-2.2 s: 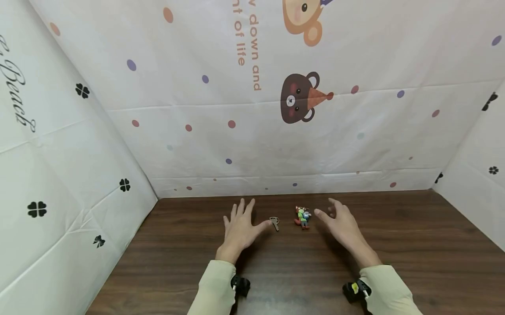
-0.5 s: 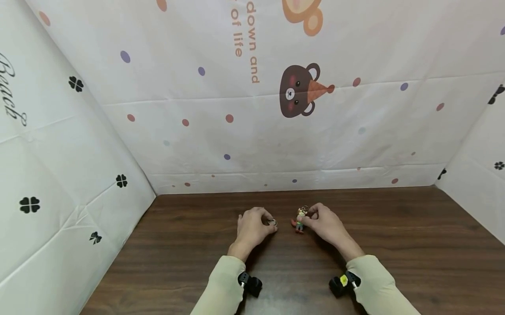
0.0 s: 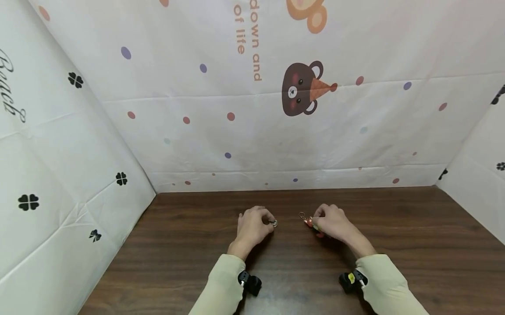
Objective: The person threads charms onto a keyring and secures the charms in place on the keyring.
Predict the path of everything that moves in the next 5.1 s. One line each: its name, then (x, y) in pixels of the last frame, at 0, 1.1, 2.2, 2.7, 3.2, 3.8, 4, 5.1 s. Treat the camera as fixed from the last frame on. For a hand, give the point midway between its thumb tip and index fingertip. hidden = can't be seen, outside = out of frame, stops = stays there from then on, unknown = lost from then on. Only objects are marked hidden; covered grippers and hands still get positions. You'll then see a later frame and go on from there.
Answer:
silver key with ring: (274, 224) (272, 220) (285, 220) (281, 221) (284, 221) (290, 218) (291, 217) (290, 214)
colorful fox charm keychain: (313, 227) (329, 239) (332, 244) (343, 248) (344, 250) (298, 226) (296, 225) (297, 233)
left hand: (276, 227) (274, 231) (285, 224) (282, 226) (285, 225) (290, 221) (291, 221) (293, 212)
right hand: (317, 220) (317, 229) (315, 230) (322, 234) (321, 236) (308, 214) (305, 213) (303, 215)

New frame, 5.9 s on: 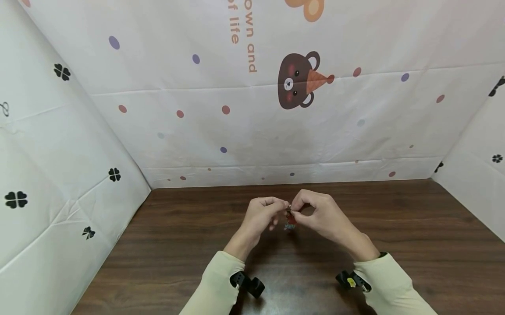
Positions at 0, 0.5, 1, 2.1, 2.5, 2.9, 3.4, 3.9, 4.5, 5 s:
right hand: (296, 214) (296, 214) (296, 211) (298, 207) (299, 206) (302, 205) (301, 206) (301, 209) (304, 202) (302, 203)

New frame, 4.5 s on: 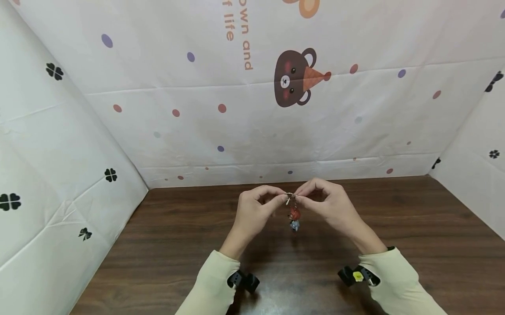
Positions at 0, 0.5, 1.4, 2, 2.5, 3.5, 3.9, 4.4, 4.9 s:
silver key with ring: (288, 200) (290, 203) (292, 201) (292, 201) (291, 198) (284, 193) (280, 189) (281, 189) (271, 189)
colorful fox charm keychain: (294, 219) (295, 219) (295, 218) (296, 218) (297, 216) (288, 210) (284, 209) (285, 211) (299, 195)
left hand: (289, 198) (289, 200) (291, 198) (290, 198) (293, 202) (289, 196) (286, 193) (285, 192) (275, 191)
right hand: (301, 200) (299, 202) (300, 200) (302, 199) (302, 197) (295, 199) (288, 209) (291, 210) (307, 194)

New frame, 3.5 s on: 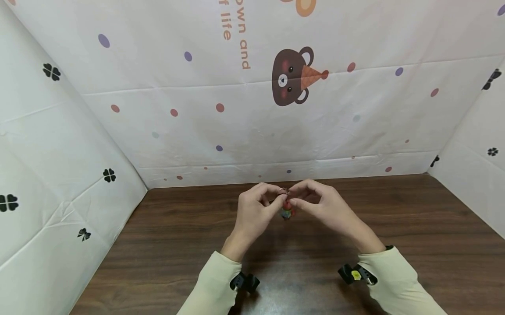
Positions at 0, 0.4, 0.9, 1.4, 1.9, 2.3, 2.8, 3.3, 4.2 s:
silver key with ring: (282, 192) (278, 188) (279, 188) (269, 188) (268, 186) (266, 187) (267, 201) (267, 212) (269, 222)
colorful fox charm keychain: (286, 209) (282, 209) (284, 210) (298, 194) (301, 192) (302, 198) (303, 207) (302, 218) (303, 224)
left hand: (288, 195) (284, 192) (284, 191) (273, 190) (268, 189) (267, 190) (270, 198) (270, 207) (272, 219)
right hand: (293, 198) (286, 208) (290, 209) (306, 193) (310, 191) (310, 193) (309, 202) (309, 212) (308, 218)

